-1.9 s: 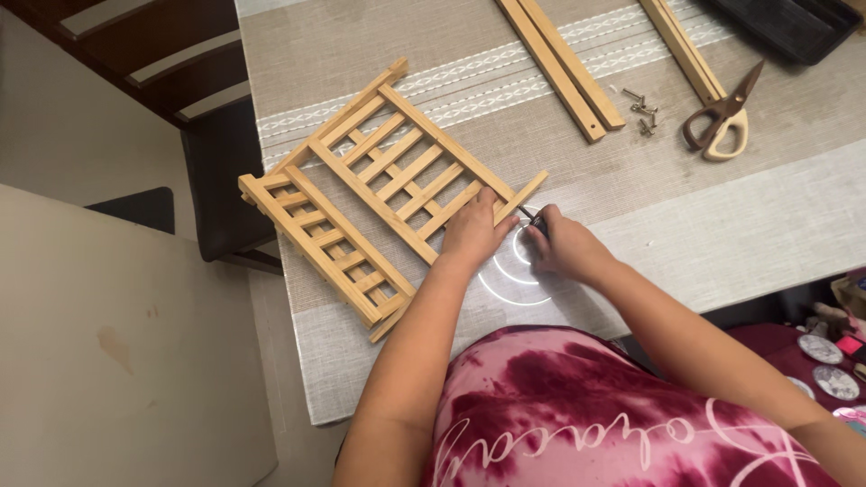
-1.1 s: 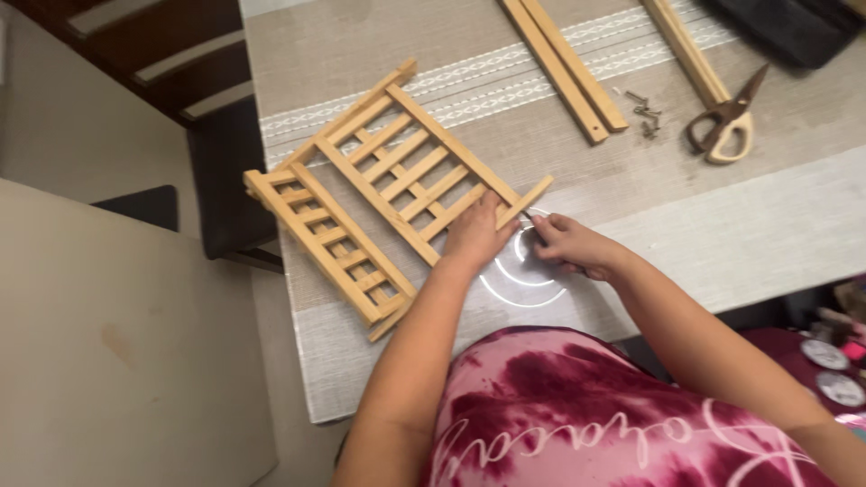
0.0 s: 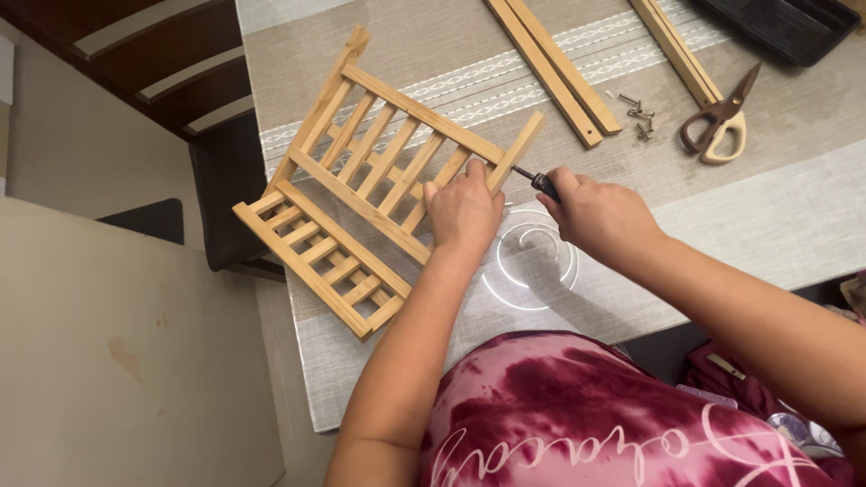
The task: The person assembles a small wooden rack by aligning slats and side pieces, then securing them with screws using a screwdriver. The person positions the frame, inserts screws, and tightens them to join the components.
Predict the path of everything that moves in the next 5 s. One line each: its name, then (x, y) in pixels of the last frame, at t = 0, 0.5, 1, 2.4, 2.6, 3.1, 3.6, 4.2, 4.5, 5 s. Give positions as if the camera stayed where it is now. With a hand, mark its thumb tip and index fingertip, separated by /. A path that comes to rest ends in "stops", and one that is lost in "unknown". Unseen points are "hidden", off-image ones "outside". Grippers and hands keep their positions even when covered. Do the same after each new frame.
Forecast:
slatted wooden rack: (372, 193) (371, 193) (371, 193) (372, 201) (367, 198) (363, 201) (364, 209) stops
black-handled screwdriver: (545, 185) (541, 190) (540, 189) (543, 187) (544, 189) (541, 194) (539, 202) (538, 226) (538, 232) (539, 236)
left hand: (496, 192)/(480, 182) (489, 191)/(479, 178) (489, 190)/(479, 174) (520, 181)/(479, 177) (517, 181)/(477, 180) (516, 187)/(475, 183) (517, 192)/(475, 192) (517, 216)/(476, 212) (519, 222)/(478, 216) (519, 223)/(479, 219)
right hand: (541, 198)/(561, 185) (548, 192)/(532, 211) (535, 200)/(536, 214) (544, 208)/(548, 202) (565, 199)/(540, 195) (542, 215)/(544, 182) (541, 231)/(533, 205) (543, 241)/(540, 224) (541, 246)/(541, 234) (542, 251)/(540, 232)

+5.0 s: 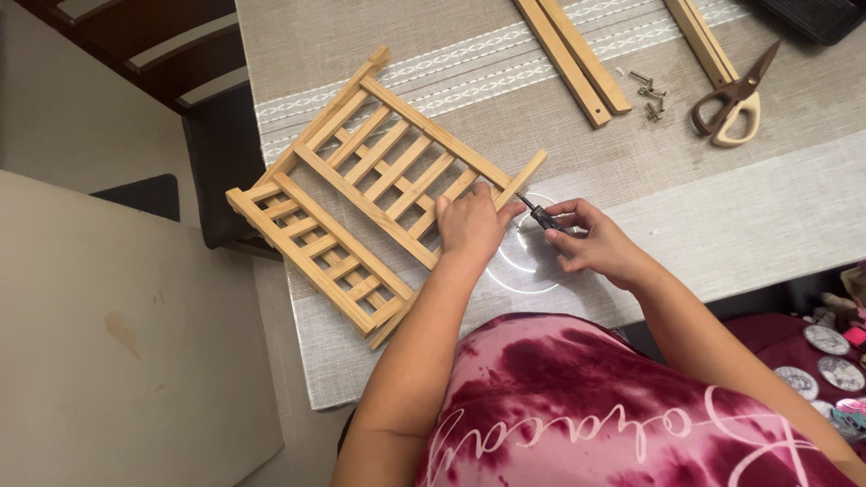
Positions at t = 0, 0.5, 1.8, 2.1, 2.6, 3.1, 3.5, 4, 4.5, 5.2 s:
left hand: (525, 207)/(485, 203) (527, 203)/(485, 200) (529, 198)/(485, 197) (529, 197)/(486, 195) (527, 198)/(483, 194) (527, 200)/(484, 196) (522, 212)/(491, 204) (516, 218)/(494, 196) (560, 220)/(554, 239) (542, 206)/(553, 219)
right hand: (549, 235)/(546, 216) (562, 223)/(551, 212) (553, 223)/(541, 229) (552, 228)/(551, 213) (558, 230)/(551, 214) (554, 231)/(538, 218) (555, 227)/(545, 220) (547, 245)/(551, 226) (559, 232)/(556, 208) (569, 235)/(572, 224)

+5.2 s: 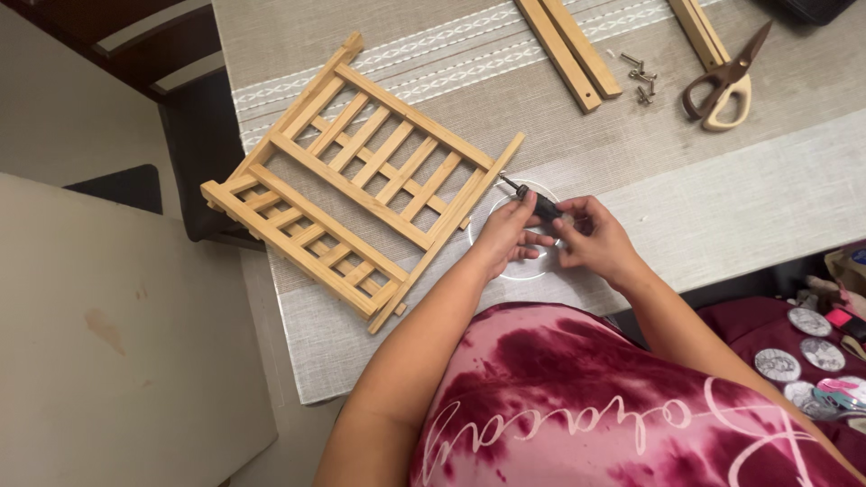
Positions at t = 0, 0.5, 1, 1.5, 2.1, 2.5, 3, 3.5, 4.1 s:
right hand: (558, 225)/(561, 214) (558, 220)/(552, 217) (564, 219)/(553, 213) (552, 229)/(557, 204) (555, 222)/(558, 206) (559, 213)/(558, 201) (551, 216)/(548, 205) (543, 223)/(541, 196) (550, 215)/(546, 191)

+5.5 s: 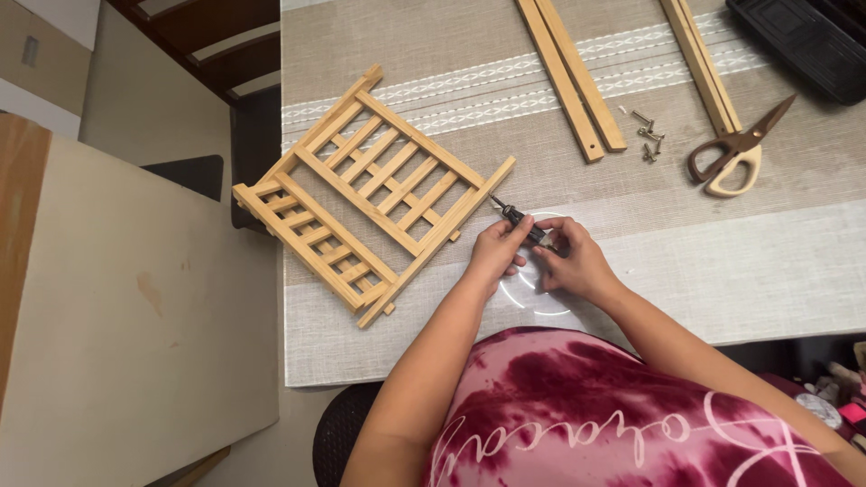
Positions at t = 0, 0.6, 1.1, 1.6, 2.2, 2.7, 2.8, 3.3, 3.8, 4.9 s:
black-handled screwdriver: (521, 222) (522, 220) (526, 232) (536, 240) (535, 240) (532, 239) (533, 239) (525, 248) stops
left hand: (530, 220)/(530, 232) (488, 209)/(478, 186) (491, 216)/(491, 186) (504, 229)/(497, 196) (507, 230)/(498, 198) (507, 229)/(499, 199) (507, 230)/(499, 198) (504, 230)/(498, 199) (508, 237)/(495, 199) (509, 236)/(517, 222)
right hand: (534, 250)/(541, 225) (544, 231)/(535, 226) (534, 251)/(541, 239) (529, 257)/(539, 229) (526, 257)/(532, 230) (523, 251)/(523, 232) (521, 251)/(521, 232) (527, 248)/(513, 230) (520, 259)/(518, 222) (543, 261)/(537, 257)

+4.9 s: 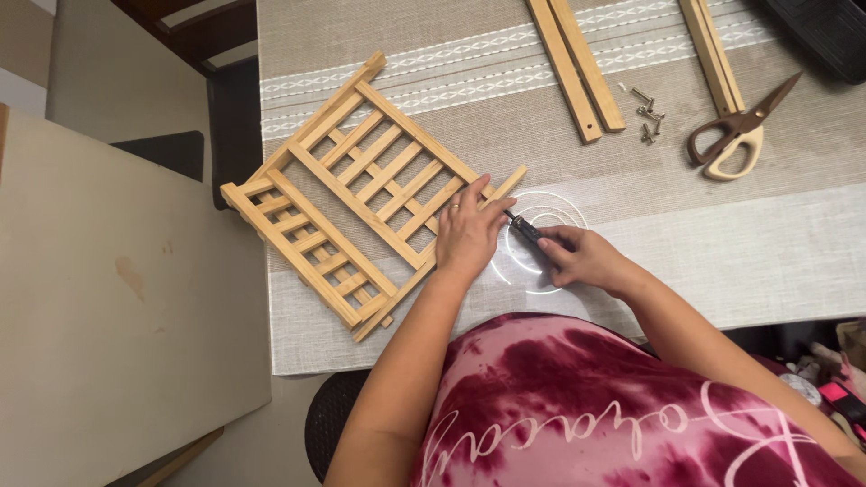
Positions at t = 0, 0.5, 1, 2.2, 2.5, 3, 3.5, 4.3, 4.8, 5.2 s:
left hand: (505, 220)/(513, 205) (504, 220)/(510, 210) (506, 218)/(512, 206) (507, 216)/(491, 207) (507, 217)/(490, 205) (498, 218)/(489, 197) (494, 225)/(494, 220) (502, 224)/(493, 217) (510, 230)/(502, 204) (509, 232)/(514, 208)
right hand: (539, 245)/(533, 241) (545, 248)/(539, 242) (545, 248)/(544, 236) (546, 231)/(535, 223) (533, 246)/(535, 220) (521, 247)/(521, 213) (524, 233)/(522, 213) (518, 238)/(518, 214) (510, 233)/(516, 199) (517, 240)/(528, 175)

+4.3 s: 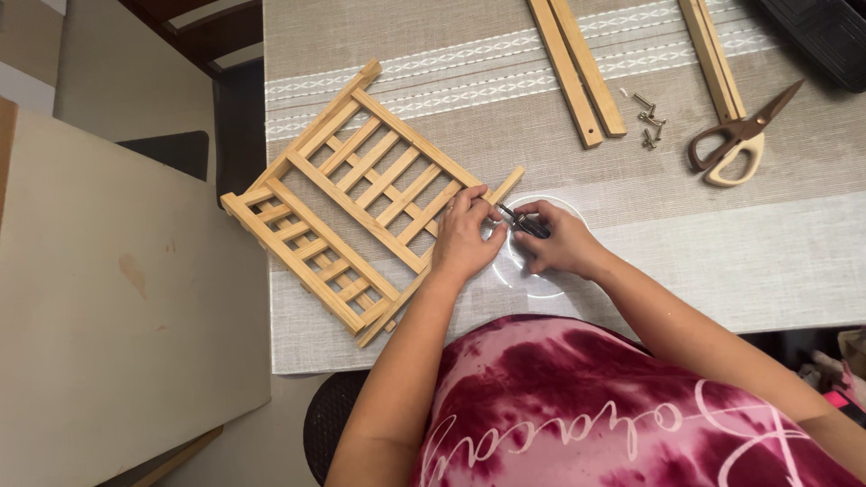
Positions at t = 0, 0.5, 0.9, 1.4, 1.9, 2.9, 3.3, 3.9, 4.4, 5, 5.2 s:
left hand: (504, 227)/(495, 220) (512, 233)/(504, 207) (511, 235)/(516, 211) (514, 236)/(517, 211) (513, 235)/(514, 215) stops
right hand: (520, 241)/(520, 217) (512, 236)/(519, 203) (518, 244)/(531, 178) (542, 246)/(538, 244) (540, 245)/(537, 250) (534, 252)/(539, 231) (549, 239)/(539, 244) (552, 233)/(542, 244) (541, 241)/(537, 242) (538, 250)/(547, 227) (537, 245)/(545, 226)

